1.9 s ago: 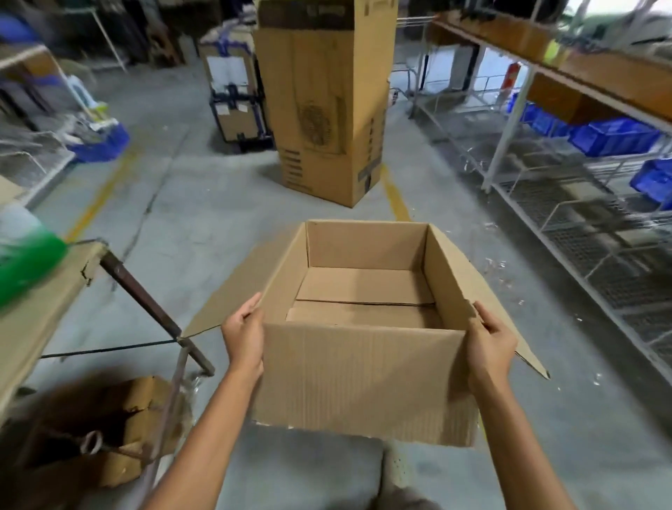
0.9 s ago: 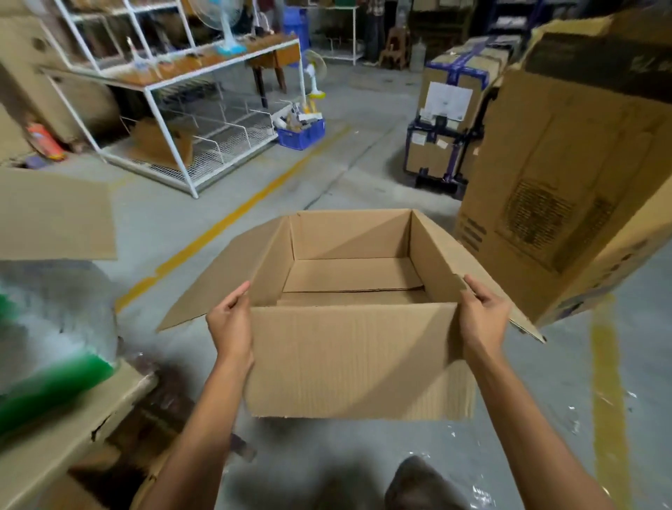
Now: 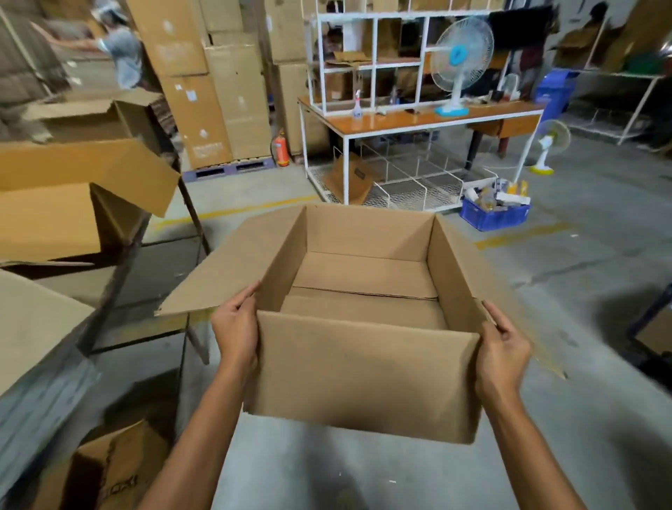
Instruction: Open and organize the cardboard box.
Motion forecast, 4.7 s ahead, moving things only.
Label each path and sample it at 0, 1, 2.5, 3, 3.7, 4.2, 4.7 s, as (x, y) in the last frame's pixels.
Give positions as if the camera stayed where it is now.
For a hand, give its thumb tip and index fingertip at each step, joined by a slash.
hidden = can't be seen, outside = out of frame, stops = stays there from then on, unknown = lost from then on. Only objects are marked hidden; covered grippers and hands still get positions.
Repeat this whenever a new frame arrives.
open brown cardboard box with plain bottom: (365, 313) (277, 115) (110, 57) (86, 100) (94, 118) (51, 150) (33, 195)
left hand: (251, 298)/(256, 282) (199, 130)/(193, 117) (23, 93)/(25, 87) (19, 148)/(25, 144) (49, 160)/(44, 165) (43, 181)/(8, 180) (55, 230)/outside
right hand: (482, 329)/(486, 299) (325, 124)/(322, 109) (100, 70)/(91, 64) (73, 106)/(67, 108) (90, 126)/(88, 129) (64, 167)/(32, 161) (83, 204)/(38, 202)

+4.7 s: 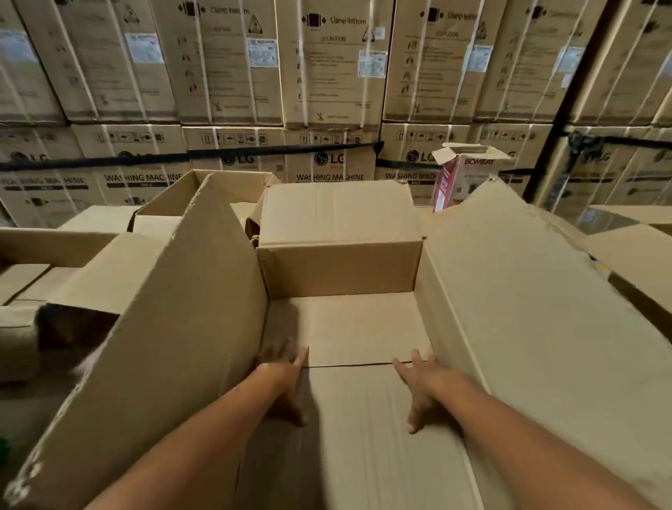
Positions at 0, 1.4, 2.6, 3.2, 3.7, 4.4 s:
open brown cardboard box with plain bottom: (352, 363) (332, 359) stops
left hand: (303, 421)/(303, 341) (294, 266)/(305, 197) unknown
right hand: (410, 429)/(394, 351) (389, 293)/(397, 194) unknown

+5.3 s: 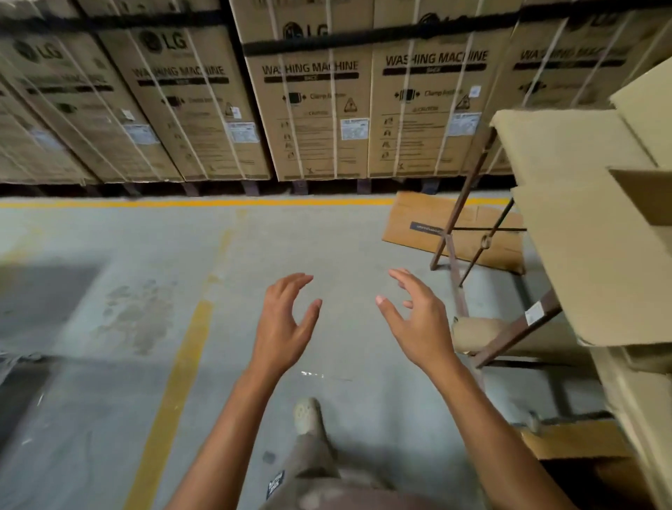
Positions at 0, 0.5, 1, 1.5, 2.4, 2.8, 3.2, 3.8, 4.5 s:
open brown cardboard box with printed bottom seam: (649, 105) (649, 105) (649, 105) (649, 105) (649, 105) (649, 105) outside outside outside
left hand: (318, 299)/(312, 279) (312, 147)/(313, 137) (387, 85)/(390, 76) (468, 37)/(472, 36) (626, 0)/outside outside outside outside outside
right hand: (379, 296)/(387, 271) (361, 159)/(372, 145) (418, 87)/(428, 87) (493, 47)/(500, 54) (636, 8)/(652, 6) outside outside outside outside

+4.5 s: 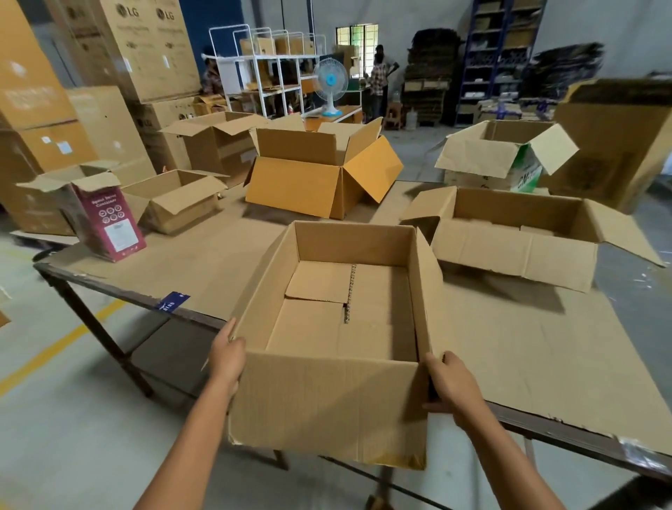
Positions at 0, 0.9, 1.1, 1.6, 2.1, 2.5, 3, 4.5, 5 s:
open brown cardboard box with printed bottom seam: (338, 326) (320, 259) (325, 224) (423, 183) (671, 189) outside outside outside outside
left hand: (240, 343)/(236, 319) (210, 250)/(203, 234) (208, 216)/(200, 196) (309, 181)/(301, 161) (566, 173)/(567, 143) outside outside outside outside/(658, 195)
right hand: (420, 356)/(427, 368) (424, 232)/(425, 221) (439, 200)/(442, 188) (581, 181)/(593, 156) outside unknown

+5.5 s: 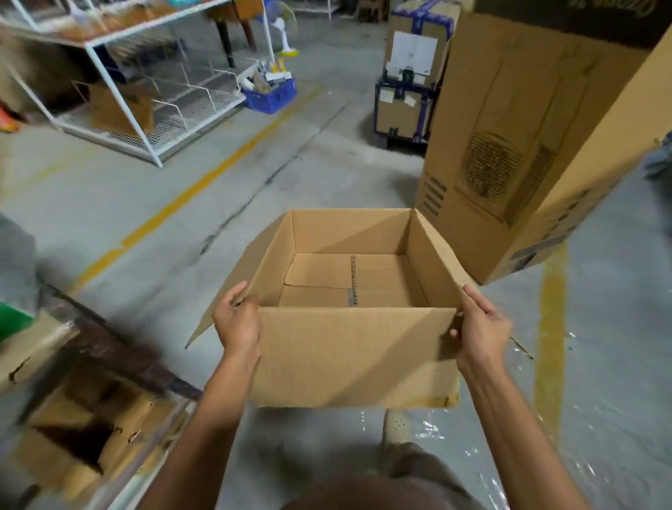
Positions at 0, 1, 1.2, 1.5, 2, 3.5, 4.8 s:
open brown cardboard box with printed bottom seam: (354, 305) (207, 122) (174, 101) (120, 66) outside outside outside
left hand: (253, 298)/(245, 281) (131, 137)/(117, 129) (101, 117)/(87, 108) (54, 80)/(36, 70) outside outside outside
right hand: (460, 293)/(463, 285) (265, 94)/(268, 90) (236, 80)/(238, 75) (185, 55)/(185, 48) outside outside outside

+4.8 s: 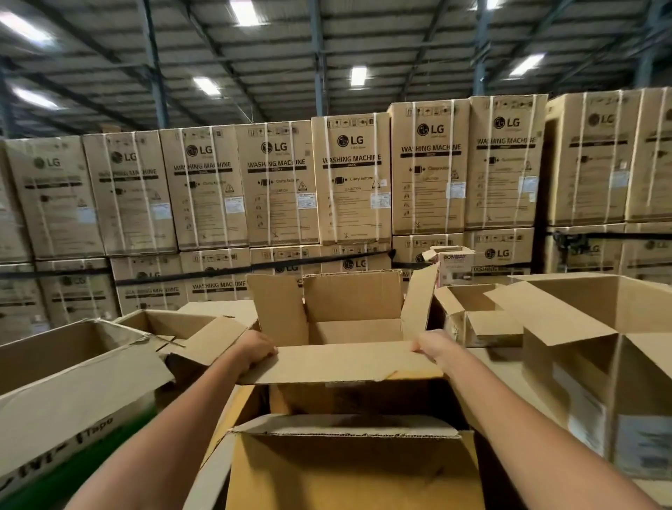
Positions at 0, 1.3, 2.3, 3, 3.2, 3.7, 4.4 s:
open brown cardboard box with printed bottom seam: (349, 342) (353, 374) (350, 371) (350, 371) (350, 371) hidden hidden
left hand: (273, 349)/(274, 351) (343, 416)/(341, 387) (335, 337)/(341, 306) (262, 416)/(250, 360) (147, 504)/(132, 439) outside outside
right hand: (415, 352)/(415, 348) (375, 401)/(372, 377) (357, 338)/(364, 306) (326, 404)/(343, 356) (239, 474)/(256, 417) outside outside

